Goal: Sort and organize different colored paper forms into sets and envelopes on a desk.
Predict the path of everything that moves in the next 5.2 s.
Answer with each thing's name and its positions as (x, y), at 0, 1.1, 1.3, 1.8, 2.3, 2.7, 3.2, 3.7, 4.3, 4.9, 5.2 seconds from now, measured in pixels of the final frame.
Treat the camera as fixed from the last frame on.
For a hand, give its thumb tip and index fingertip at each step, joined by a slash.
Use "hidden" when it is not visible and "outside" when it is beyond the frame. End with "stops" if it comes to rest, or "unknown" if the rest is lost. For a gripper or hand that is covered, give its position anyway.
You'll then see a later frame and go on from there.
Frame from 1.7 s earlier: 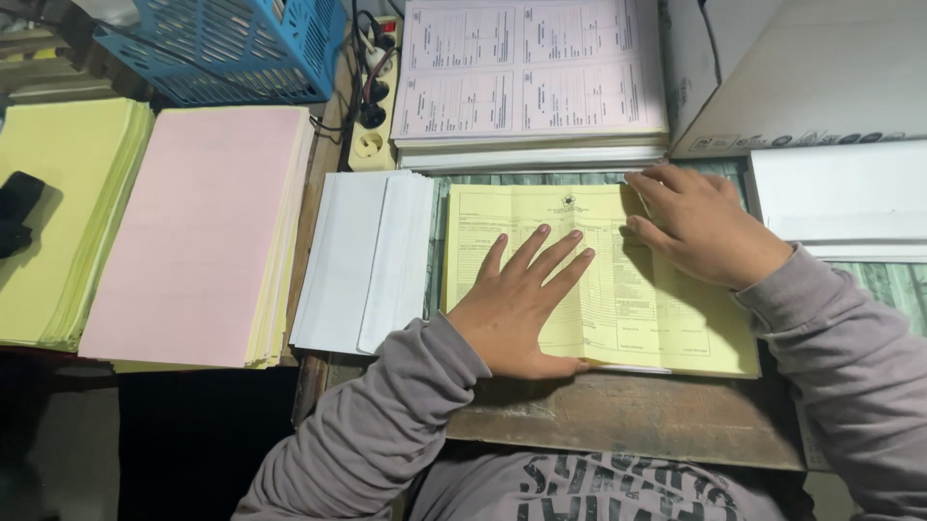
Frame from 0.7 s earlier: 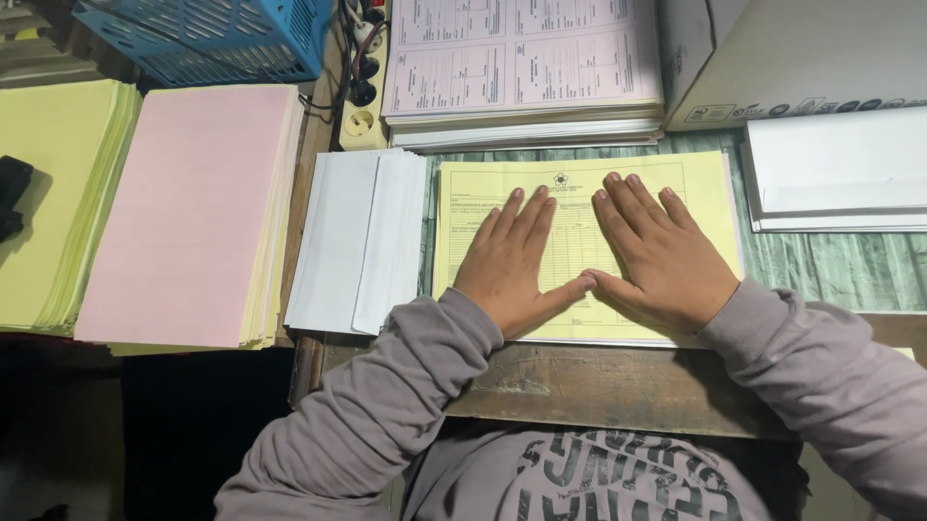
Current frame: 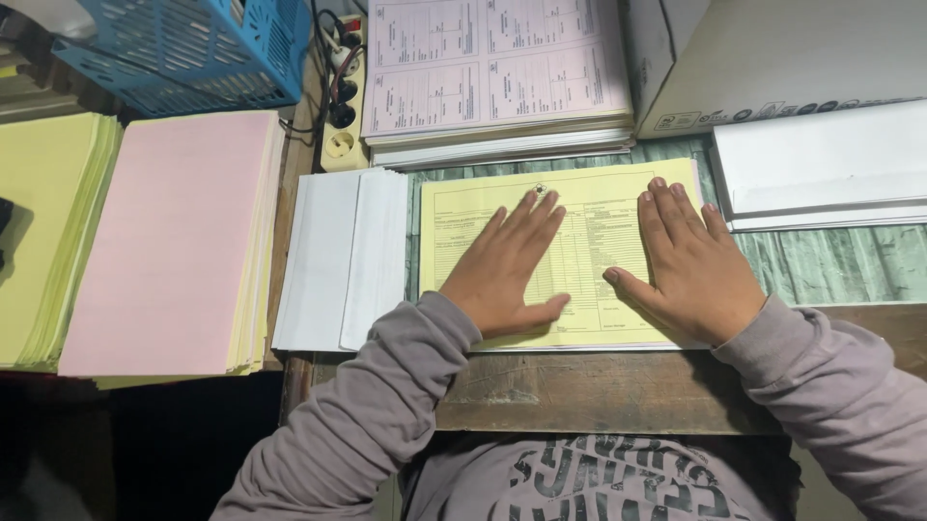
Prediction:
white envelope with patterned flap: (829, 159) (829, 159) (829, 159) (839, 158) (610, 259) (594, 261) (592, 247) (585, 245) (587, 247) (573, 225) (565, 257)
pink form with printed table: hidden hidden hidden hidden hidden hidden (588, 263) (591, 261) (610, 272) (609, 264) (608, 284)
left hand: (570, 300)/(563, 209) (566, 291)/(527, 208) (563, 290)/(531, 201) (563, 281)/(531, 201) (559, 289)/(564, 205) (572, 320)/(572, 213) (550, 269)/(553, 196) (550, 272)/(553, 198) (568, 287)/(551, 196) (560, 277)/(537, 186) (534, 224)/(518, 180)
right hand: (607, 271)/(644, 190) (623, 253)/(630, 192) (731, 222)/(720, 178) (799, 236)/(800, 216) (616, 294)/(614, 292) (588, 304)/(591, 302) (600, 324)/(601, 277) (590, 334)/(588, 264) (620, 279)/(620, 270) (625, 280)/(623, 267) (624, 297)/(625, 285)

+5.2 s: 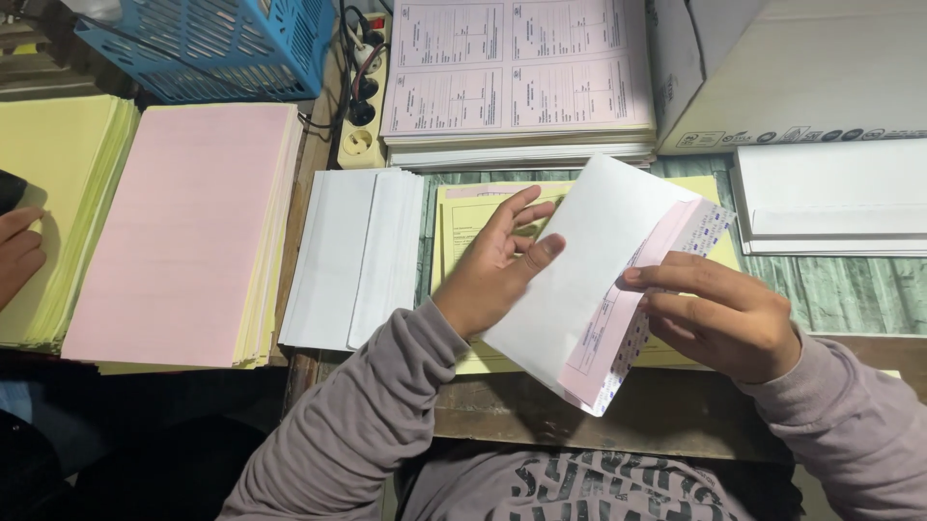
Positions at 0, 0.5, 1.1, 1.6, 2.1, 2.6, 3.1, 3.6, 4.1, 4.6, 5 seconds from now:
white envelope with patterned flap: (597, 275) (575, 234) (549, 228) (549, 240) (565, 236) (556, 238) (539, 230) (541, 247) (335, 261) (359, 264) (357, 259)
pink form with printed table: (629, 301) (646, 252) (715, 228) (548, 225) (515, 233) (525, 239) (529, 229) (546, 256) (808, 270) (678, 260) (669, 258)
left hand: (558, 236)/(539, 190) (518, 214)/(517, 178) (531, 230)/(513, 197) (528, 228)/(531, 216) (503, 207)/(507, 196) (513, 211)/(518, 199) (525, 210)/(518, 190) (513, 211)/(520, 188) (319, 220)/(295, 164) (391, 239)/(366, 200) (528, 376)/(556, 267)
right hand: (644, 316)/(647, 304) (665, 294)/(683, 265) (743, 226)/(777, 171) (690, 232)/(662, 214) (604, 191)/(603, 134) (581, 206)/(570, 183) (582, 208)/(562, 178) (596, 207)/(594, 195) (807, 144)/(798, 165) (711, 218)/(703, 196) (699, 208)/(699, 193)

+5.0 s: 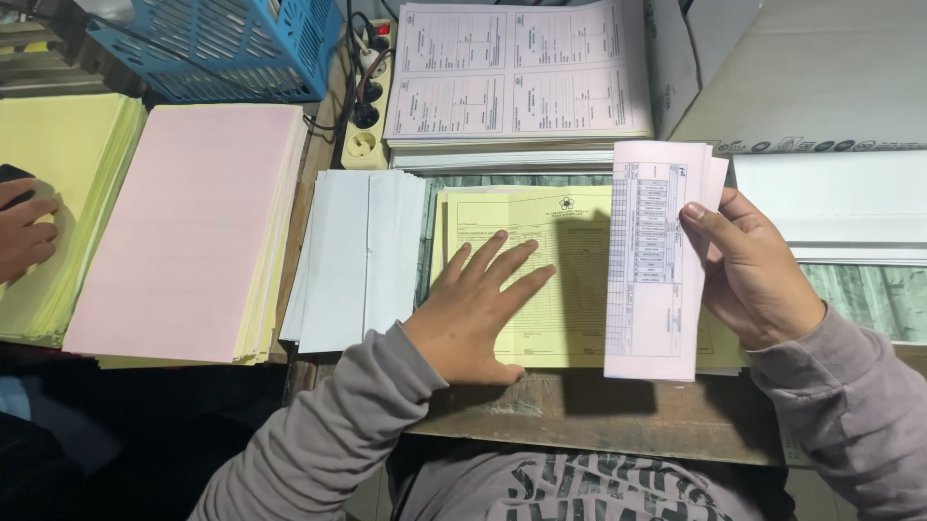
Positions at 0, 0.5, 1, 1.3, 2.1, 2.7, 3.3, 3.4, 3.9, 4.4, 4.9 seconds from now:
pink form with printed table: (659, 260) (632, 258) (618, 245) (607, 264) (628, 212) (595, 256) (588, 271) stops
left hand: (522, 376)/(550, 268) (615, 291)/(610, 237) (593, 277)/(590, 236) (556, 265)/(590, 267) (523, 240)/(489, 154) (482, 257)/(438, 163) (477, 275)/(450, 180) (473, 277)/(487, 186) (537, 268)/(515, 248) (532, 279)/(567, 239) (561, 295)/(516, 216)
right hand: (688, 212)/(689, 198) (666, 220)/(649, 187) (627, 273)/(638, 221) (628, 253)/(637, 232) (756, 208)/(798, 170) (736, 254)/(718, 180) (708, 266)/(683, 234) (712, 267)/(680, 238) (637, 267)/(685, 241) (622, 272)/(606, 231) (591, 297)/(628, 222)

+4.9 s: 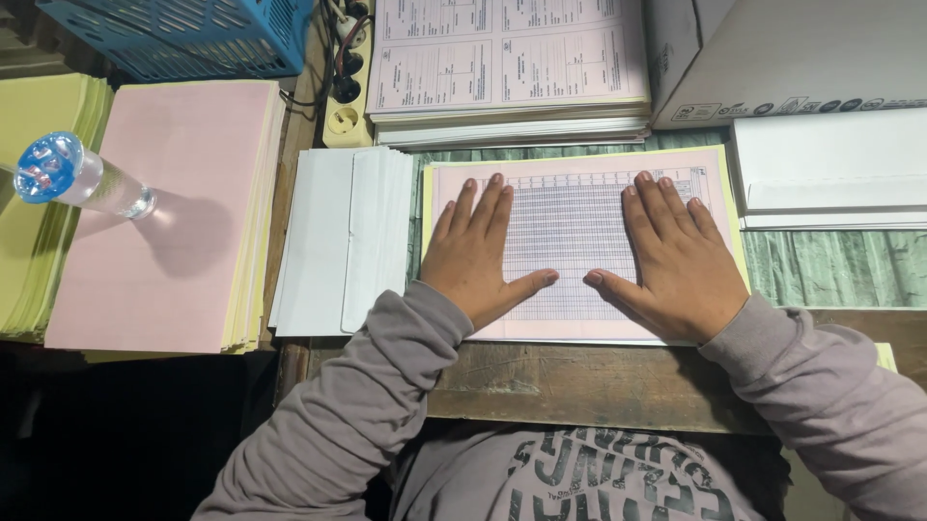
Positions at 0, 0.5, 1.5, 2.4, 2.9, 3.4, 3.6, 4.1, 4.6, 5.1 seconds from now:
stack of forms with yellow printed sheet: (427, 210) (427, 210) (427, 210) (590, 162) (621, 125) (633, 85) (631, 87) (525, 160) (436, 220) (436, 220)
pink form with printed table: (579, 247) (579, 248) (587, 251) (600, 221) (620, 183) (611, 171) (607, 170) (599, 237) (585, 256) (585, 256)
left hand: (557, 275)/(509, 193) (522, 238)/(465, 178) (558, 348)/(586, 246) (480, 192)/(418, 133) (457, 183)/(444, 210) (454, 181)/(404, 130) (452, 176)/(406, 131) (468, 222)/(451, 186) (459, 217)/(415, 171) (584, 307)/(579, 210)
right hand: (587, 276)/(625, 196) (667, 213)/(680, 157) (597, 180)/(634, 152) (775, 157)/(762, 148) unknown

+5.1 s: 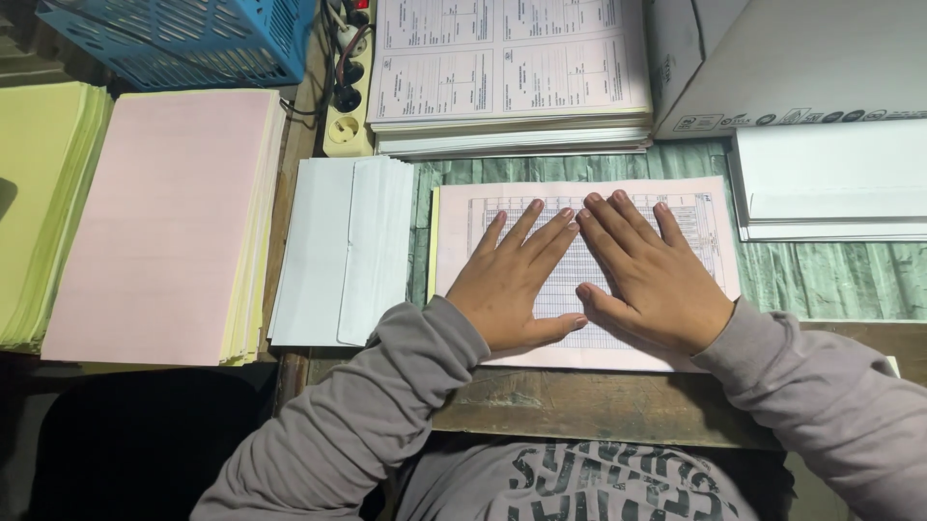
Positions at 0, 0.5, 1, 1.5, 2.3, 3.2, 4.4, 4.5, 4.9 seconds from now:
white envelope with patterned flap: (837, 171) (837, 171) (837, 171) (838, 215) (604, 318) (614, 278) (570, 216) (574, 217) (561, 217)
folded green form: hidden hidden hidden hidden hidden (598, 287) (653, 212) stops
left hand: (585, 321)/(580, 223) (567, 283)/(504, 195) (555, 260)/(476, 183) (548, 249)/(526, 185) (580, 340)/(554, 204) (578, 316)/(555, 188) (524, 219)/(522, 179) (527, 224)/(518, 177) (514, 214)/(505, 164)
right hand: (578, 290)/(580, 209) (590, 287)/(624, 194) (718, 240)/(717, 185) (823, 237)/(823, 208) (605, 340)/(612, 344) (611, 378)/(613, 302) (687, 234)/(705, 214) (680, 234)/(703, 214) (692, 226)/(713, 210)

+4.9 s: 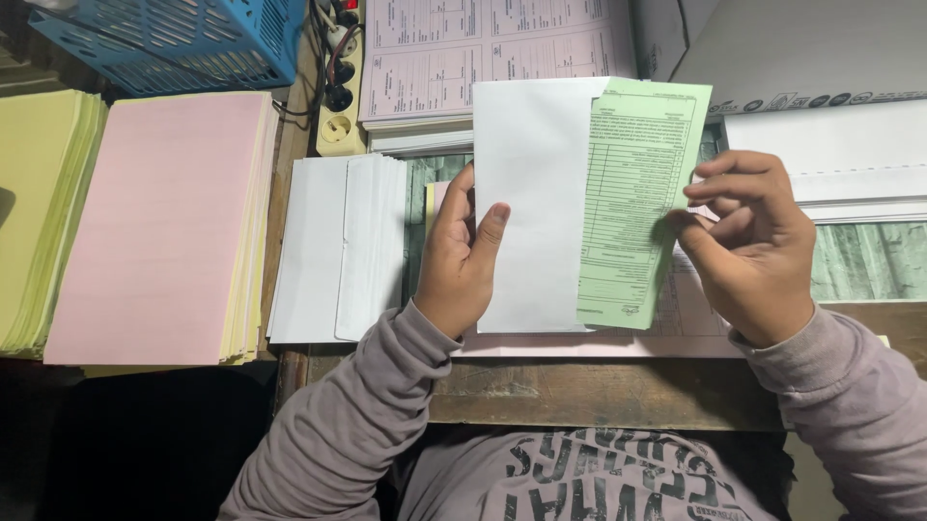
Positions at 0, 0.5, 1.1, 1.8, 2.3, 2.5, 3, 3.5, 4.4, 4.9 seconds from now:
white envelope with patterned flap: (543, 205) (529, 209) (548, 239) (541, 245) (544, 236) (549, 250) (338, 248) (348, 250) (326, 255) (326, 255)
folded green form: (637, 203) (718, 172) (618, 267) (639, 271) (659, 262) (646, 284) (630, 269) (639, 244) (610, 237) (616, 236)
left hand: (503, 207)/(494, 159) (477, 197)/(476, 164) (535, 244)/(499, 163) (563, 261)/(538, 198) (506, 213)/(500, 184) (528, 234)/(525, 203) (310, 254)/(321, 217) (359, 248)/(323, 220) (556, 305)/(520, 202) (600, 294)/(559, 250)
right hand: (679, 214)/(698, 198) (734, 194)/(716, 136) (646, 237)/(628, 218) (671, 228)/(639, 209) (687, 220)/(640, 195) (674, 242)/(632, 223) (661, 233)/(629, 215) (672, 203)/(667, 196) (648, 232)/(644, 206) (647, 250)/(654, 212)

